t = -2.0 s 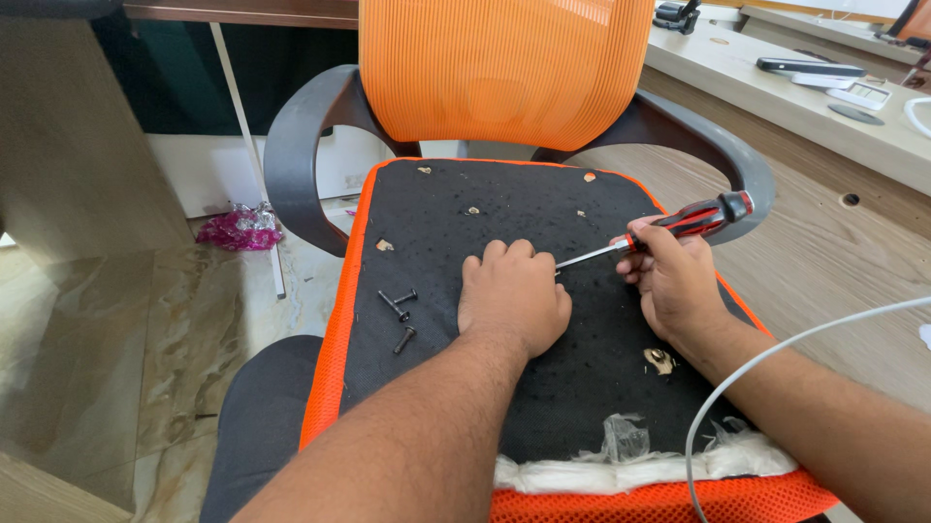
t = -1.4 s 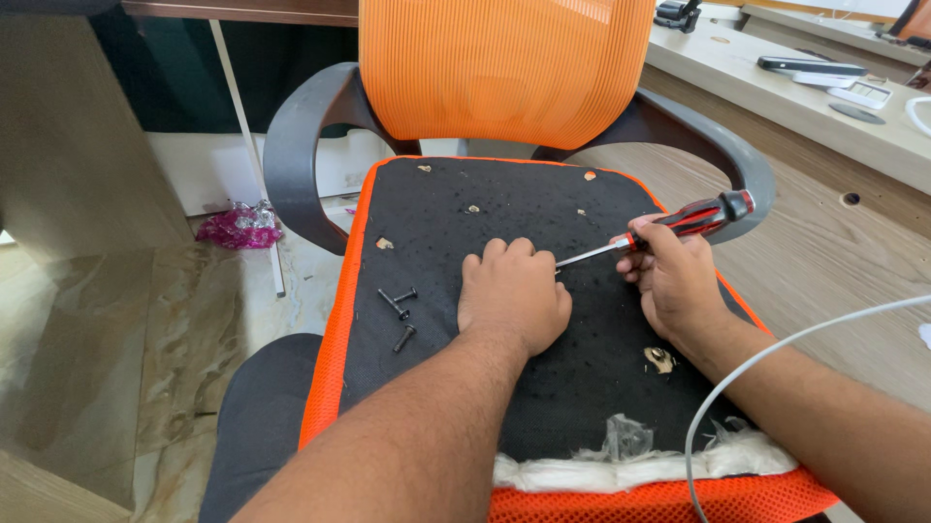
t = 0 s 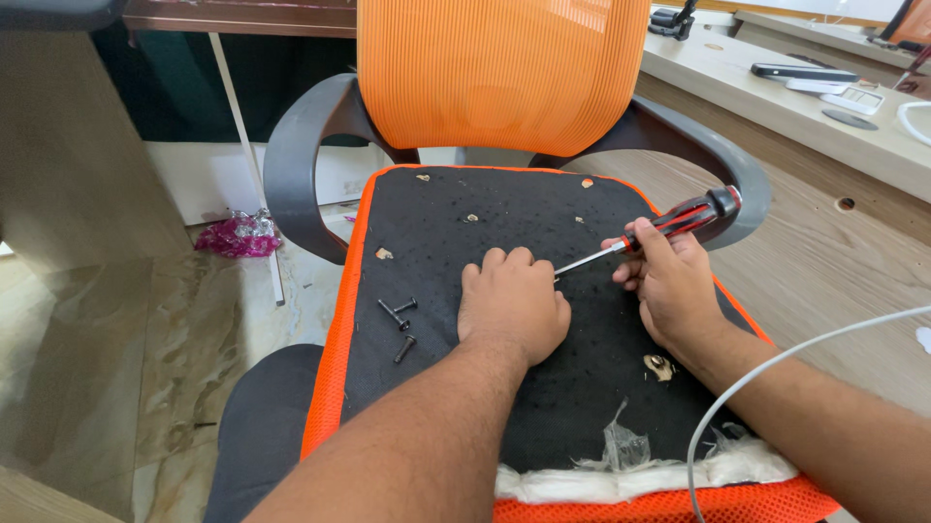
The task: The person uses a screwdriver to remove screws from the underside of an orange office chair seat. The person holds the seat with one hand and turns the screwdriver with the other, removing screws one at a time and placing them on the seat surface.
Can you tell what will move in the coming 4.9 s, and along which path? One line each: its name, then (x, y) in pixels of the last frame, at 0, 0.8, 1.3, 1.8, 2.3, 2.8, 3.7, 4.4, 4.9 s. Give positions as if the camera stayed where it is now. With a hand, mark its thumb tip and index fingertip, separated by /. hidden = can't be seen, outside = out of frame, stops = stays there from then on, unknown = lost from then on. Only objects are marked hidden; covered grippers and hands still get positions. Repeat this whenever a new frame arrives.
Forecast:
right hand: (648, 223)/(635, 230) (660, 222)/(636, 227) (659, 241)/(630, 226) (636, 226)/(635, 225) (639, 227)/(638, 225) (643, 242)/(647, 219) stops

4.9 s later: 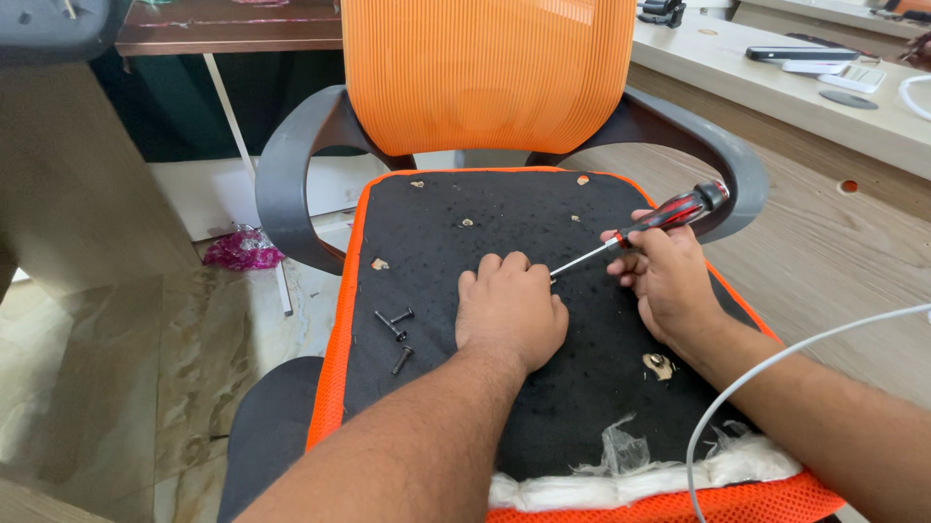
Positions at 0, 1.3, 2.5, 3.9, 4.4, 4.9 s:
right hand: (634, 231)/(640, 215) (636, 234)/(646, 214) (631, 229)/(636, 223) (632, 235)/(634, 221) (624, 224)/(626, 232) (629, 223)/(629, 237)

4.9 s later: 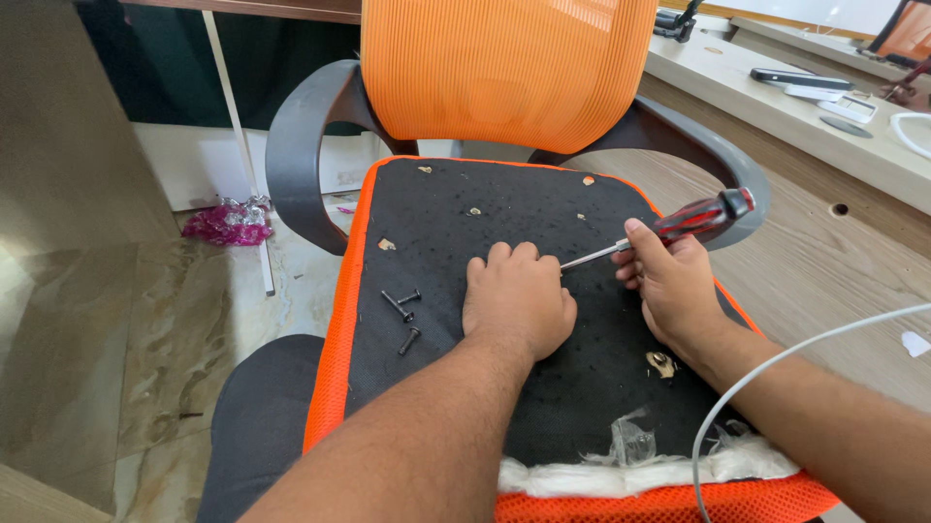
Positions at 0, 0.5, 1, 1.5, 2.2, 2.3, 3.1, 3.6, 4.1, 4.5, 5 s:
left hand: (565, 297)/(546, 282) (563, 297)/(545, 283) (565, 297)/(544, 283) (564, 297)/(544, 283) (564, 298)/(544, 285) (565, 297)/(544, 284) (564, 303)/(545, 283) (566, 309)/(545, 285) (564, 313)/(545, 290) (562, 316)/(545, 290) (562, 321)/(558, 286)
right hand: (636, 225)/(634, 239) (650, 231)/(648, 215) (639, 221)/(628, 237) (632, 226)/(627, 241) (631, 228)/(624, 241) (630, 227)/(624, 242) (636, 229)/(630, 240) (642, 228)/(622, 238) (641, 243)/(626, 240) (637, 233)/(623, 257) (631, 241)/(621, 260)

